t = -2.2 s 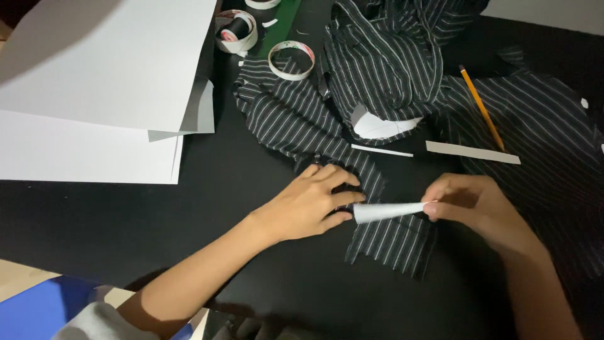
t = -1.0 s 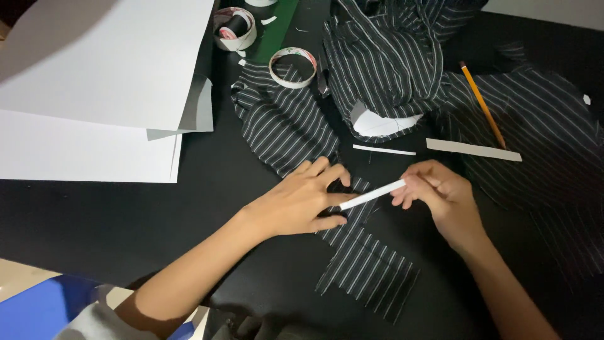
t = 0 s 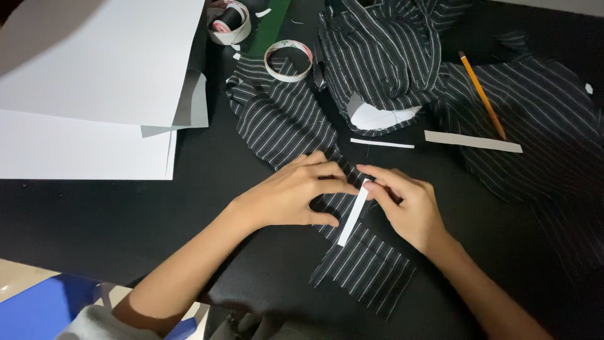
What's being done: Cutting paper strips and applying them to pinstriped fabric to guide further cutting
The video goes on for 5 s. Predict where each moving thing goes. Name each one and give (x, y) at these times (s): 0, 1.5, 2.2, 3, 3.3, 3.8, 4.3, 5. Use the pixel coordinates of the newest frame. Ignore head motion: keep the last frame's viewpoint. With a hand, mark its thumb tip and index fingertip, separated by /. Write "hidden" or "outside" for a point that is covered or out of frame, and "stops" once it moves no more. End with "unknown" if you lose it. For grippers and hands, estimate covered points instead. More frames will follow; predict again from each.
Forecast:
left hand: (338, 227)/(353, 193) (337, 217)/(351, 198) (347, 237)/(352, 193) (334, 213)/(361, 195) (340, 219)/(361, 195) (347, 230)/(360, 194) (345, 231)/(360, 194) (335, 244)/(348, 182)
right hand: (367, 185)/(359, 168) (366, 196)/(363, 191) (363, 232)/(363, 178) (365, 235)/(368, 170) (365, 235)/(366, 171) (364, 221)/(362, 191) (377, 200)/(377, 192) (379, 197)/(375, 188)

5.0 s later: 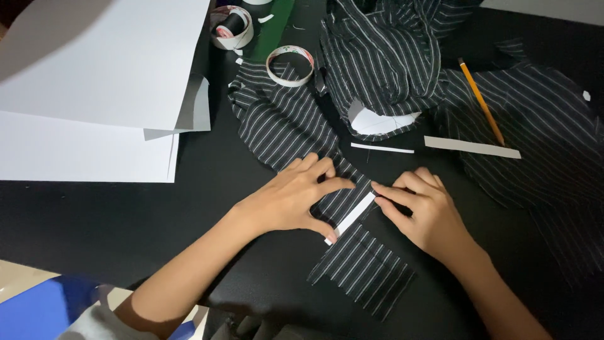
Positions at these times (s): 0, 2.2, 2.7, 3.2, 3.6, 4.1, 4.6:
white paper strip: (350, 218) (350, 209) (350, 208) (334, 202) stops
long pinstriped fabric piece: (302, 146) (302, 146) (302, 146) (300, 147) (294, 138) stops
orange-handled scissors: hidden hidden hidden (533, 178) (415, 211) (430, 208) (408, 202)
left hand: (335, 248)/(348, 186) (334, 220)/(347, 207) (335, 219)/(349, 205) (343, 201)/(358, 174) (328, 198)/(342, 181) (325, 186)/(335, 173) (325, 199)/(335, 183)

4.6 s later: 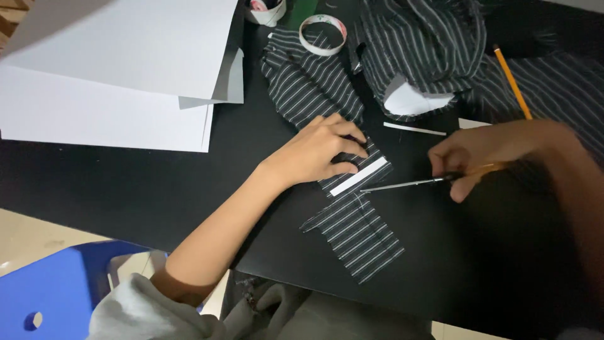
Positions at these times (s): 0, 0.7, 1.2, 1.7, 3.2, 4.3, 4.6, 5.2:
orange-handled scissors: (439, 178) (420, 168) (416, 170) (414, 170) (415, 183) (396, 191) (400, 210) (392, 258)
right hand: (454, 201)/(447, 183) (439, 183)/(423, 170) (435, 184)/(421, 169) (434, 187)/(422, 168) (434, 198)/(429, 177) (417, 211)/(417, 195) (414, 232)/(412, 229) (398, 273)/(403, 252)

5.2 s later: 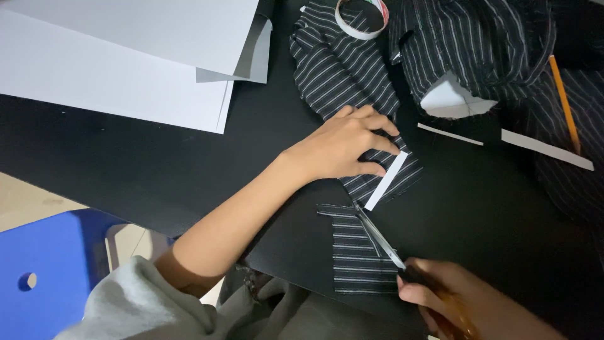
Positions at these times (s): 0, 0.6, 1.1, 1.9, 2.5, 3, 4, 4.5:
white paper strip: (386, 180) (392, 181) (392, 180) (383, 190) (390, 187) (398, 182) (395, 192) (371, 221)
long pinstriped fabric piece: (351, 98) (350, 100) (351, 95) (358, 101) (357, 100) (355, 99) (355, 104) (356, 116)
small pinstriped fabric offcut: (361, 253) (361, 253) (390, 258) (532, 182) (532, 182) (532, 182) (532, 182) hidden
orange-handled scissors: (404, 269) (447, 277) (427, 232) (456, 183) (473, 184) (461, 181) (458, 180) (488, 177)
left hand: (381, 175)/(398, 153) (387, 176)/(399, 153) (388, 175)/(402, 148) (386, 186)/(417, 172) (389, 194)/(411, 181) (394, 183)/(418, 176) (394, 193)/(419, 176) (391, 199)/(436, 168)
right hand: (412, 287)/(415, 264) (470, 319)/(449, 292) (420, 257)/(441, 229) (435, 190)/(445, 185) (443, 186)/(456, 166) (444, 190)/(456, 171) (446, 192)/(458, 174) (465, 196)/(492, 160)

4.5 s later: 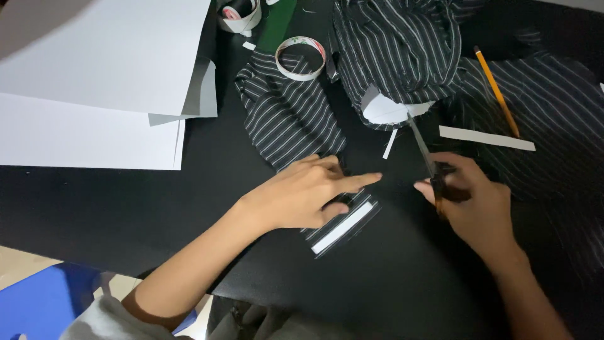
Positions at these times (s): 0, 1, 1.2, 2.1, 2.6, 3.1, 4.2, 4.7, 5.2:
long pinstriped fabric piece: (300, 137) (298, 140) (297, 140) (289, 141) stops
orange-handled scissors: (433, 174) (427, 180) (427, 181) (448, 199) (428, 184) (416, 177) (402, 189) (389, 196) (383, 202)
left hand: (346, 208)/(379, 173) (344, 223)/(362, 194) (347, 220)/(362, 194) (341, 186)/(338, 194) (349, 203)/(360, 186) (350, 202)/(366, 181) (347, 203)/(358, 186) (350, 200)/(360, 184) (350, 198)/(359, 183)
right hand: (418, 194)/(433, 157) (417, 200)/(426, 170) (414, 207)/(425, 172) (463, 225)/(450, 204) (448, 199)/(426, 189) (428, 190)/(413, 184) (425, 207)/(414, 196) (406, 214)/(395, 198) (401, 222)/(393, 205)

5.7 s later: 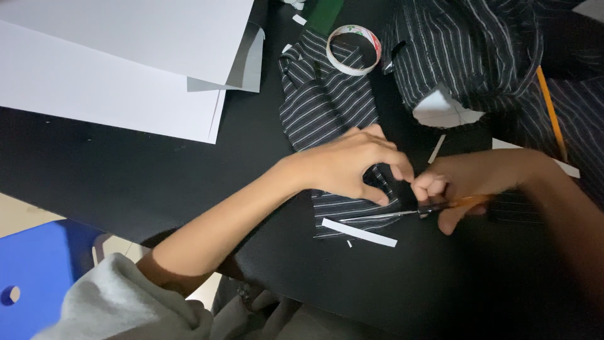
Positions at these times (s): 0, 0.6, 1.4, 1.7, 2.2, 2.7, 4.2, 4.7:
white paper strip: (360, 233) (360, 233) (359, 237) (351, 242) stops
orange-handled scissors: (423, 211) (417, 211) (413, 216) (410, 215) (406, 213) (402, 215) (391, 222) (395, 228)
left hand: (389, 205)/(409, 182) (344, 208)/(345, 191) (313, 237)/(351, 193) (314, 232)/(350, 192) (317, 206)/(347, 189) stops
right hand: (441, 233)/(437, 214) (434, 215)/(429, 209) (426, 241)/(427, 217) (425, 240)/(426, 216) (421, 238)/(423, 212) (418, 240)/(423, 216) (399, 249)/(415, 232) (400, 253)/(420, 237)

